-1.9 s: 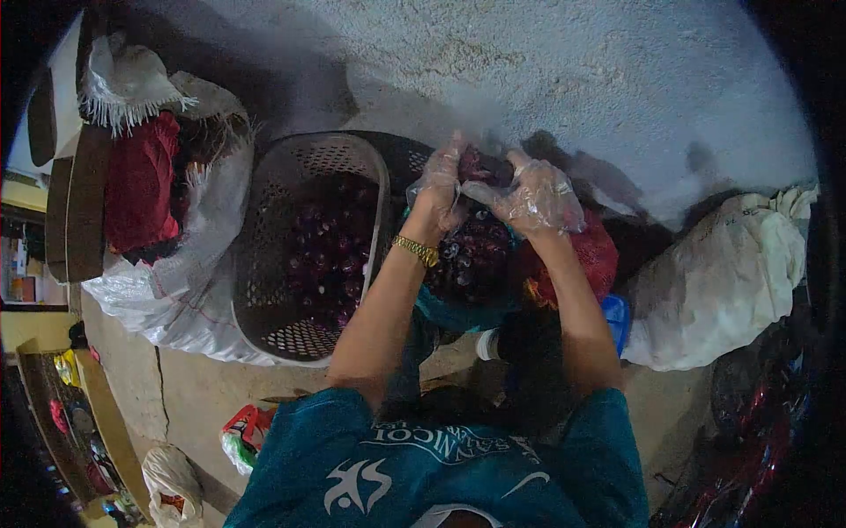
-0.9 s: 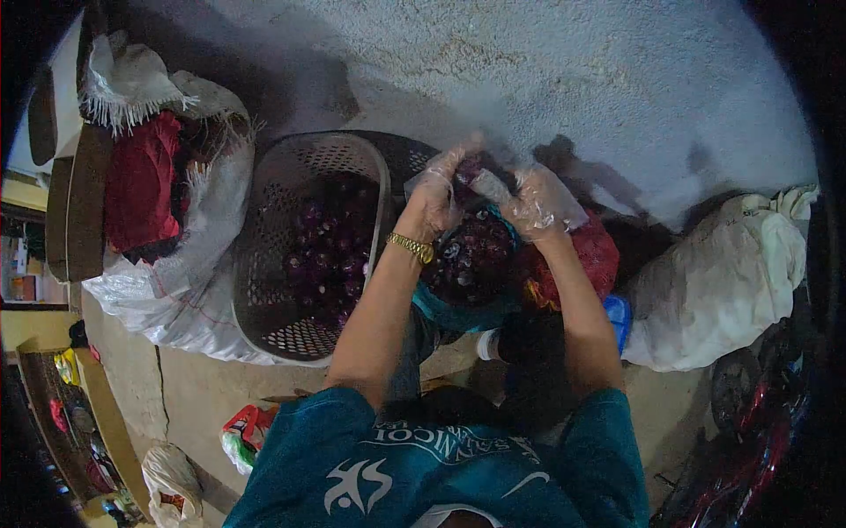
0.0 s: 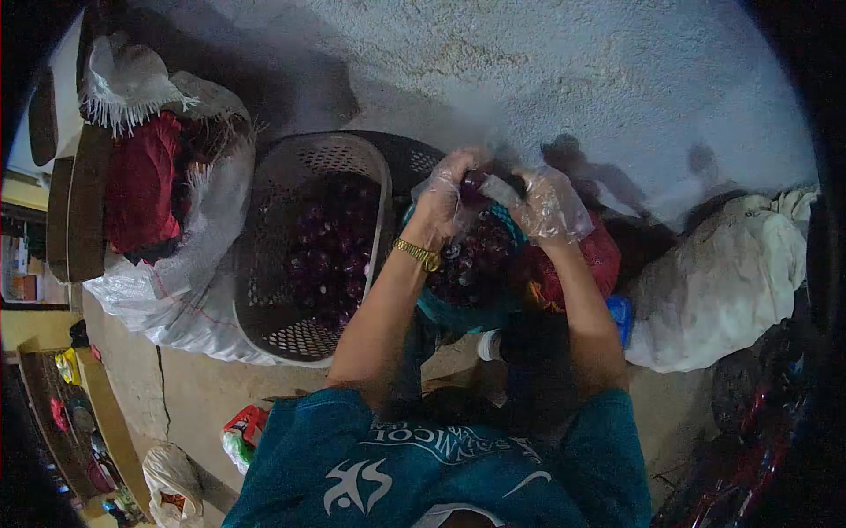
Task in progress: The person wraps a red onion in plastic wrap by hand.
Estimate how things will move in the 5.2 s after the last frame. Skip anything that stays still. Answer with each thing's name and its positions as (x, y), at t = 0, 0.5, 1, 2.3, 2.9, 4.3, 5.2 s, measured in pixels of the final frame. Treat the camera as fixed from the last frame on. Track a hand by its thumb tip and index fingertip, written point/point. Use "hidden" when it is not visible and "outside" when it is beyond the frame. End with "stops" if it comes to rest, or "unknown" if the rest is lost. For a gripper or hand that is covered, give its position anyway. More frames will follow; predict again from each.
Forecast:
red onion: (476, 182) (458, 165) (485, 173) (479, 177) (468, 172) (480, 172) (485, 177)
left hand: (481, 155)/(487, 153) (442, 137)/(457, 138) (467, 134)/(488, 149) (468, 150)/(479, 153) (456, 134)/(475, 146) (471, 145)/(486, 146) (486, 151)/(501, 154)
right hand: (491, 189)/(517, 171) (476, 206)/(506, 179) (479, 205)/(513, 161) (478, 201)/(507, 176) (477, 217)/(497, 198) (481, 197)/(517, 168) (488, 185)/(507, 179)

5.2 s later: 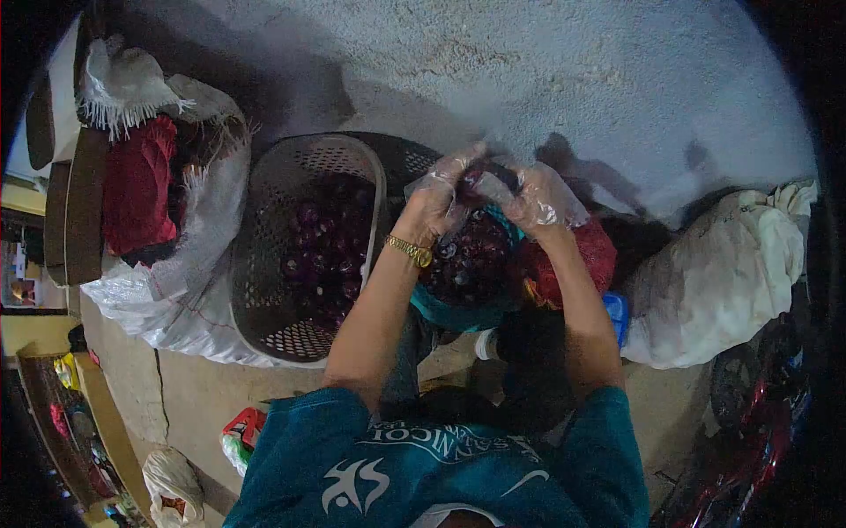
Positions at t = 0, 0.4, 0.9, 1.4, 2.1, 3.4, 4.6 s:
red onion: (478, 176) (478, 176) (478, 183) (445, 164) (462, 160) (481, 171) (447, 154)
left hand: (479, 149)/(494, 152) (470, 155)/(483, 153) (477, 153)/(491, 158) (426, 137)/(442, 135) (441, 135)/(467, 138) (464, 147)/(480, 153) (425, 132)/(445, 132)
right hand: (481, 183)/(501, 177) (473, 196)/(509, 188) (484, 192)/(506, 176) (473, 233)/(492, 198) (476, 210)/(509, 187) (481, 209)/(510, 196) (487, 224)/(512, 220)

